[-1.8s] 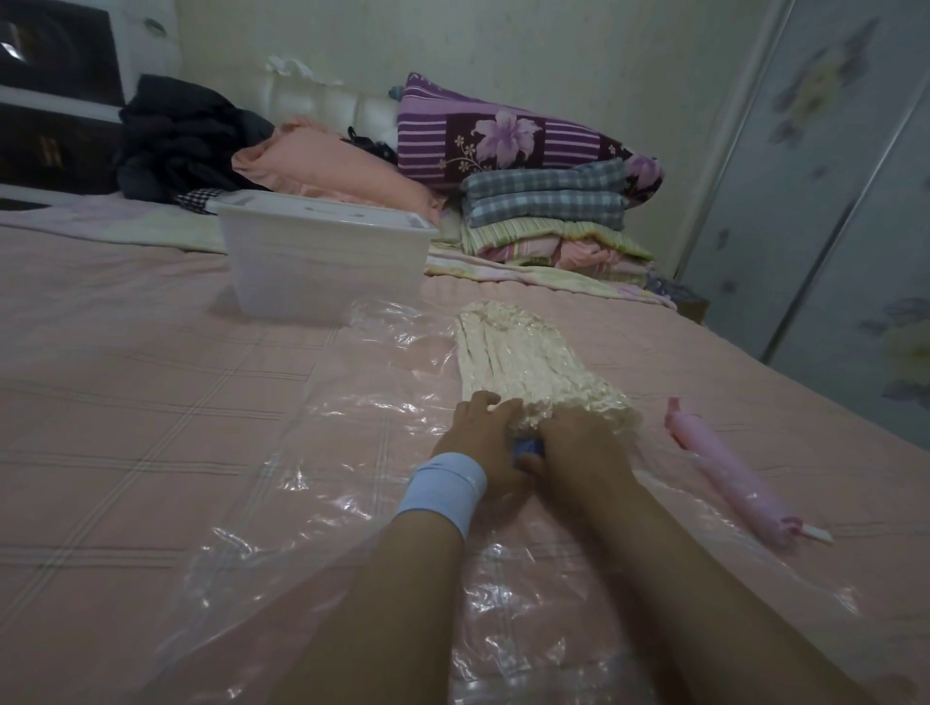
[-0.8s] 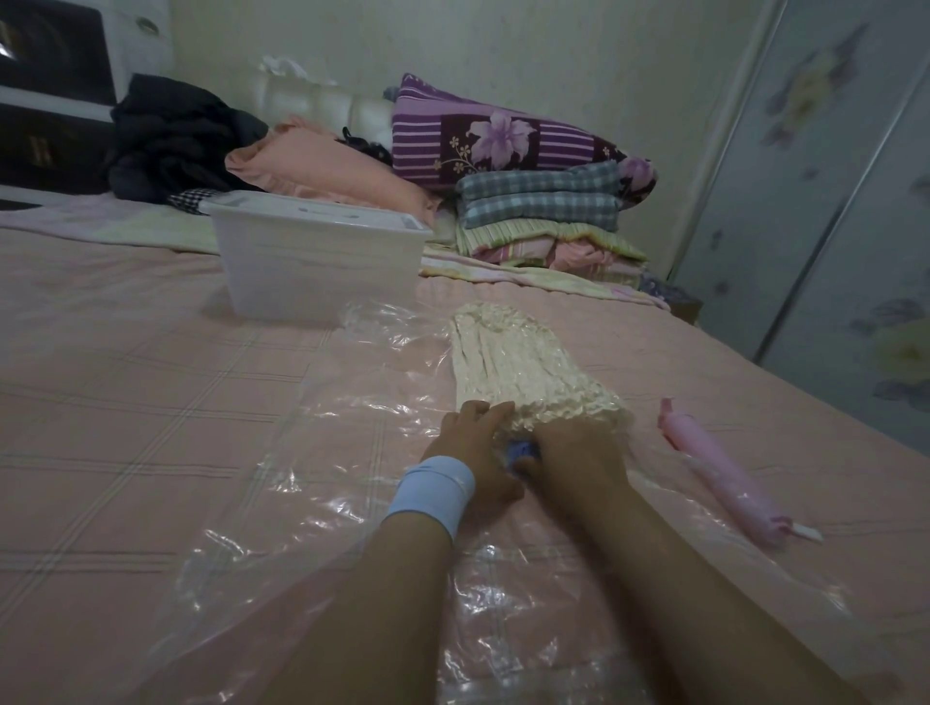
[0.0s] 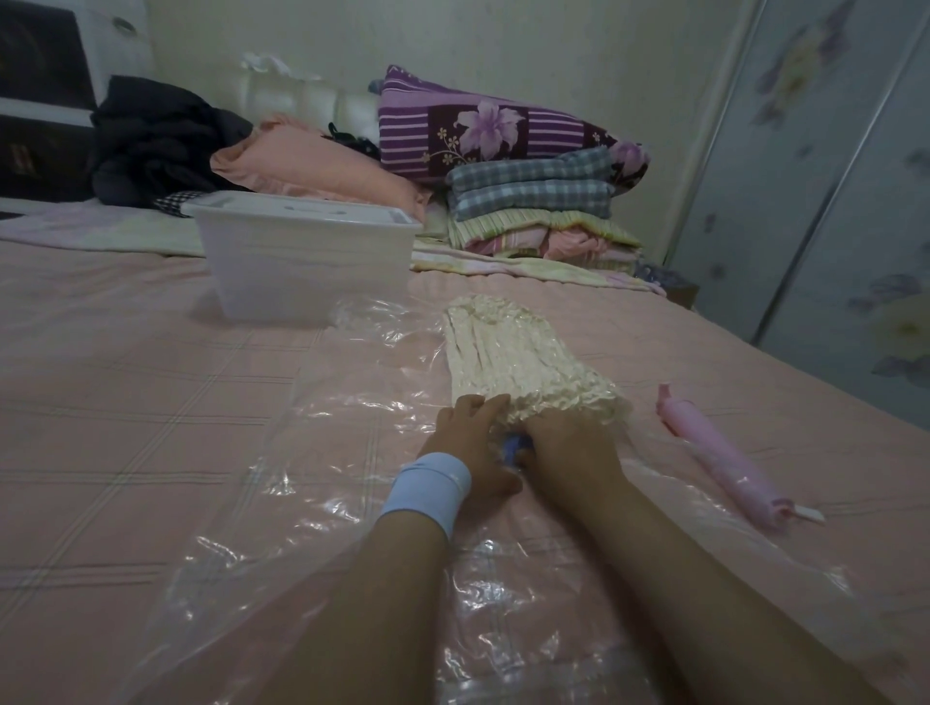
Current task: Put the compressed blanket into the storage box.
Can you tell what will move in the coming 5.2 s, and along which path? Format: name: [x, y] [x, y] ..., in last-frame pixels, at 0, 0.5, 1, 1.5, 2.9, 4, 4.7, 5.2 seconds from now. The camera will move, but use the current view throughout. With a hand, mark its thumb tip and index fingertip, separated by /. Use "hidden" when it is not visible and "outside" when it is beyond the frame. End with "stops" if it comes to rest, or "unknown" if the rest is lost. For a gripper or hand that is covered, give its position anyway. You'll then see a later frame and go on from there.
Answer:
cream blanket in clear vacuum bag: [514, 366] [514, 366] [554, 389] [553, 368] [503, 364] [514, 360] [524, 364] [515, 360]
left hand: [519, 479]/[507, 391] [511, 481]/[507, 395] [589, 624]/[554, 538] [485, 447]/[493, 446] [471, 418]/[444, 377] [515, 398]/[513, 340] [554, 451]/[569, 385] [562, 453]/[544, 371]
right hand: [525, 448]/[528, 438] [533, 450]/[526, 420] outside/[551, 546] [679, 460]/[650, 434] [553, 412]/[541, 360] [573, 397]/[560, 342] [642, 398]/[629, 363] [564, 414]/[559, 376]

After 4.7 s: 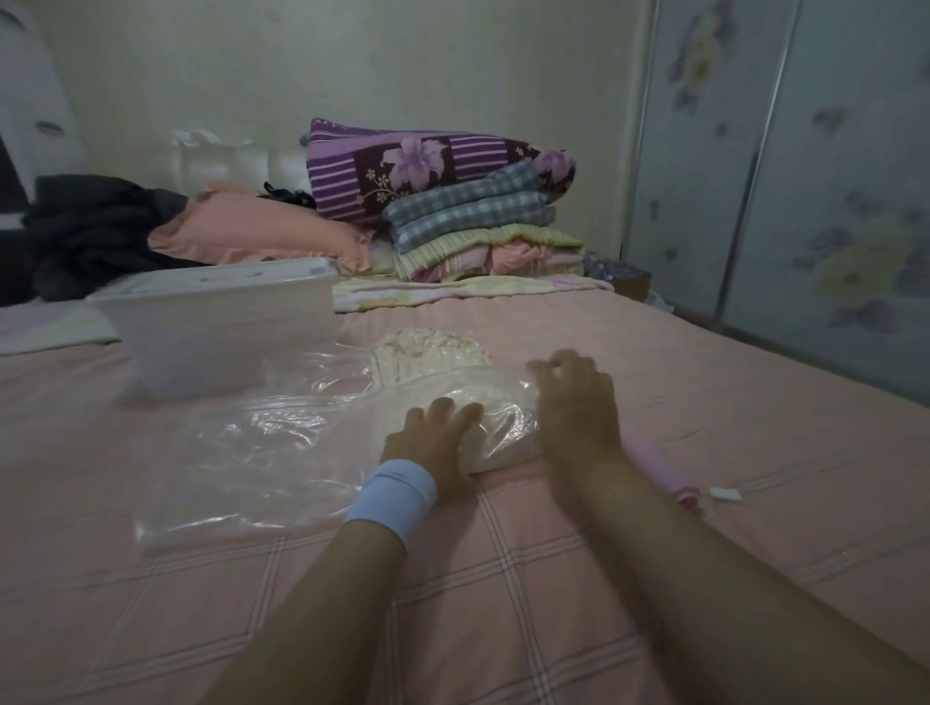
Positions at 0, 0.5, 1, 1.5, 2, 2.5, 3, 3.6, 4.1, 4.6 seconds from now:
cream blanket in clear vacuum bag: [443, 392] [436, 390] [416, 343] [405, 336] [319, 353] [296, 417] [288, 420] [344, 462] [383, 541] [390, 576]
left hand: [470, 478]/[478, 408] [478, 479]/[454, 398] [420, 397]/[380, 369] [314, 466]/[323, 431] [276, 524]/[251, 480] [89, 457]/[95, 431] [249, 505]/[225, 449] [257, 500]/[223, 448] [291, 478]/[276, 439] [290, 497]/[275, 485]
right hand: [548, 409]/[532, 376] [482, 437]/[473, 400] [461, 349]/[540, 297] [391, 376]/[443, 348] [322, 451]/[329, 373] [228, 539]/[247, 460] [308, 502]/[329, 434] [272, 497]/[272, 474] [313, 471]/[350, 477] [326, 508]/[320, 464]

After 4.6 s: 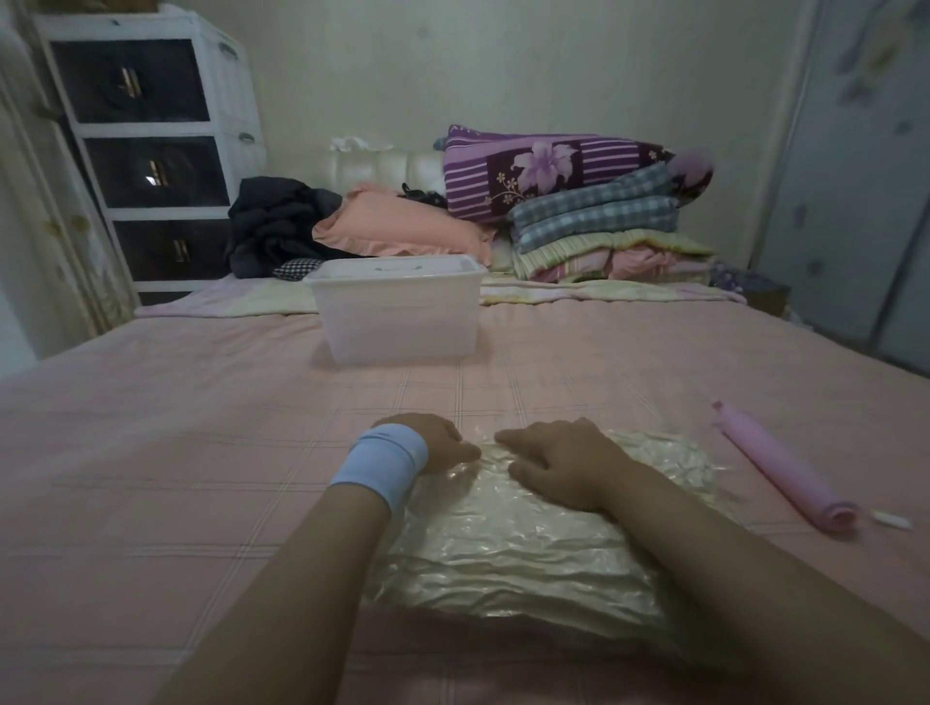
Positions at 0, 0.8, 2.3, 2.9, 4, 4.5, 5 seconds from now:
cream blanket in clear vacuum bag: [545, 531] [473, 458] stops
clear plastic storage box: [398, 313] [398, 313] [503, 363] stops
white box lid with grey handle: [395, 267] [395, 267] [492, 310] [495, 324] [503, 298] [508, 311] [505, 315]
left hand: [478, 449]/[458, 440] [424, 300]/[413, 276] [547, 298]/[526, 289] [579, 332]/[557, 289] [449, 330]/[453, 302] [380, 311]/[371, 305] [352, 328]/[359, 332]
right hand: [509, 462]/[497, 428] [469, 315]/[458, 286] [580, 326]/[583, 294] [634, 310]/[631, 284] [463, 320]/[454, 281] [432, 340]/[433, 303] [430, 345]/[429, 306]

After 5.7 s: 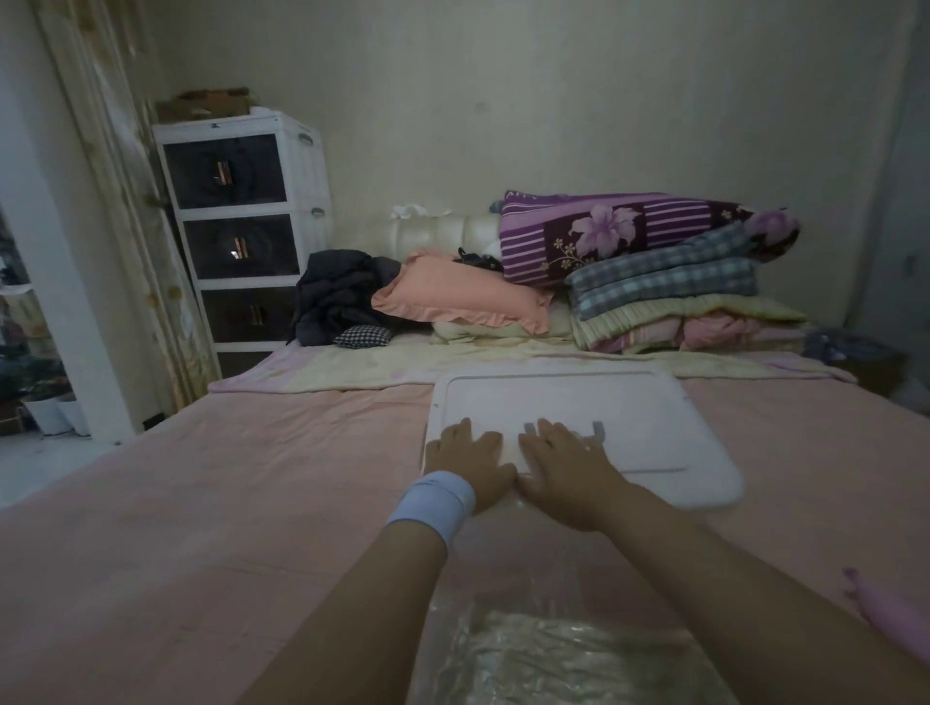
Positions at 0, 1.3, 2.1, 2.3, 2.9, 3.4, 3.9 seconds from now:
cream blanket in clear vacuum bag: [574, 661] [574, 661] [574, 661] [574, 661] outside outside [657, 672]
white box lid with grey handle: [574, 433] [831, 426] [880, 552] stops
blue valve cap: hidden hidden hidden hidden outside outside [416, 678]
left hand: [509, 462]/[497, 430] [742, 453]/[744, 408] [647, 492]/[675, 495] [540, 561]/[543, 530] [508, 650]/[443, 580] [529, 672]/[466, 565] [488, 423]/[456, 448]
right hand: [513, 471]/[522, 427] [851, 476]/[820, 431] [746, 540]/[730, 539] [589, 613]/[573, 567] [562, 685]/[602, 636] outside/[607, 654] [602, 601]/[630, 412]

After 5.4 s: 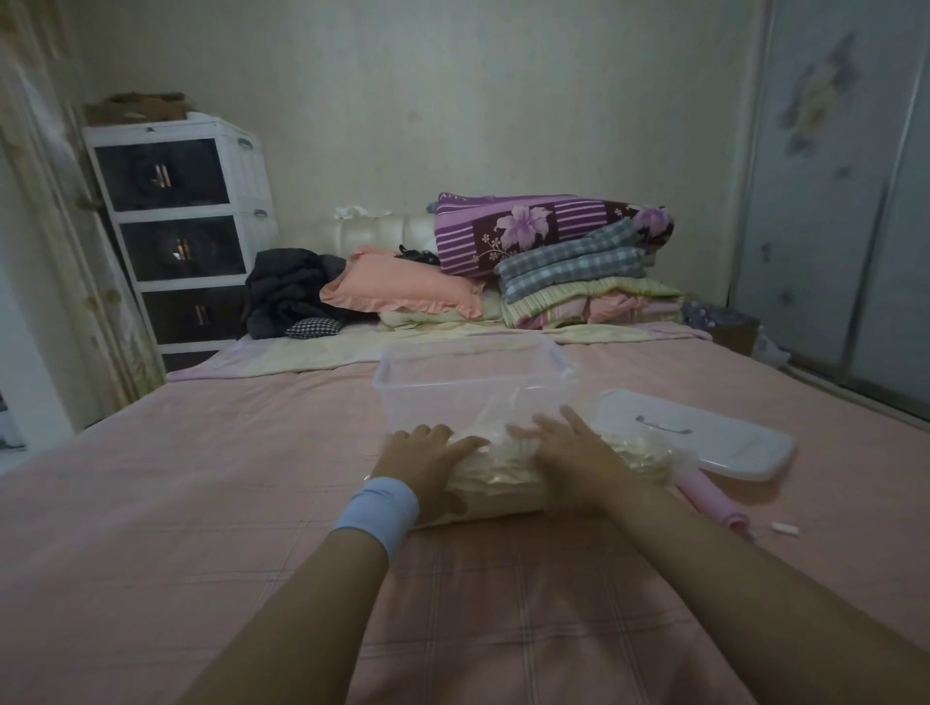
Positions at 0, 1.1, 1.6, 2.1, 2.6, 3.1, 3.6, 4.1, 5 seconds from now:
cream blanket in clear vacuum bag: [516, 468] [501, 310] [480, 306] [468, 334] [470, 346] [476, 376] [477, 408] [465, 386] [485, 429]
blue valve cap: hidden hidden hidden hidden hidden hidden [388, 365] [385, 349] [400, 399]
left hand: [468, 500]/[485, 431] [431, 356]/[450, 272] [390, 343]/[425, 303] [448, 347]/[430, 316] [424, 337]/[426, 340] [433, 375]/[461, 325] [454, 395]/[465, 363] [409, 382]/[422, 341] [418, 423]/[430, 392]
right hand: [531, 489]/[507, 420] [529, 343]/[494, 279] [489, 334]/[460, 310] [469, 357]/[457, 328] [493, 318]/[467, 281] [499, 371]/[481, 329] [497, 395]/[481, 376] [431, 381]/[427, 347] [446, 428]/[436, 397]

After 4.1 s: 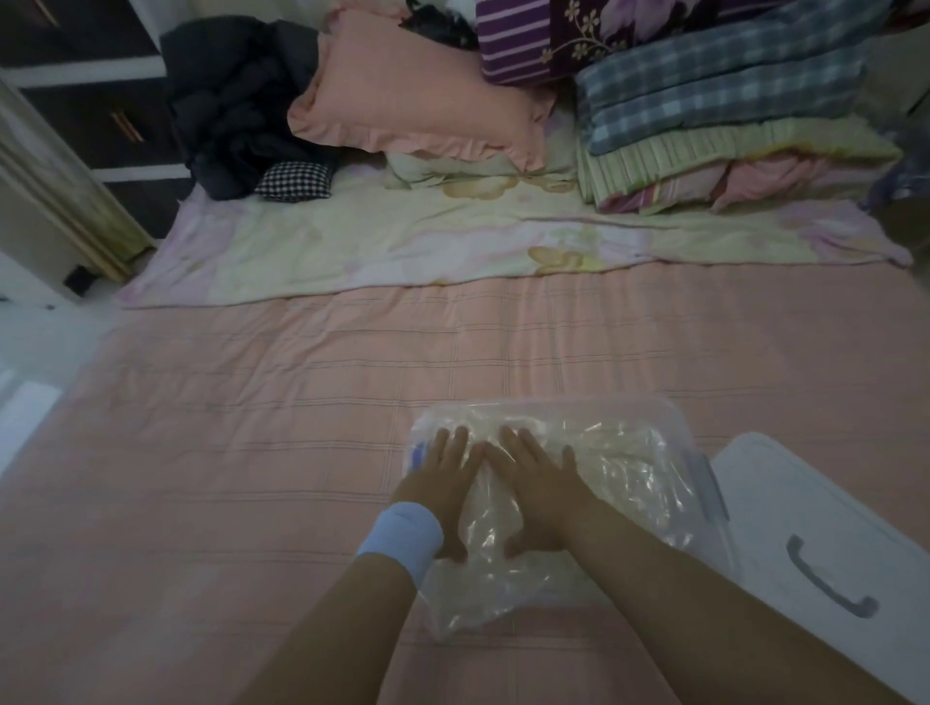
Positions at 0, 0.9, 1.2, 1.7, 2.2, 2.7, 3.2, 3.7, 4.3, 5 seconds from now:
cream blanket in clear vacuum bag: [545, 501] [555, 497] [556, 505] [568, 502] [557, 497] [563, 505] [554, 502] [556, 509] [550, 502] [555, 508]
blue valve cap: [418, 456] [442, 471] [441, 475] [446, 468] [445, 469] [443, 472] [443, 474] [444, 473] stops
left hand: [464, 548]/[478, 437] [472, 539]/[484, 449] [518, 507]/[511, 454] [564, 555]/[583, 454] [571, 555]/[584, 452] [481, 571]/[509, 480] [485, 561]/[507, 456] [500, 546]/[500, 474] [561, 540]/[596, 467] [628, 483]/[640, 454]
right hand: [499, 551]/[487, 440] [512, 551]/[492, 458] [570, 479]/[546, 445] [624, 536]/[595, 449] [617, 547]/[597, 446] [519, 565]/[514, 460] [517, 569]/[519, 460] [622, 473]/[590, 447] [646, 534]/[615, 476] [670, 474]/[638, 450]

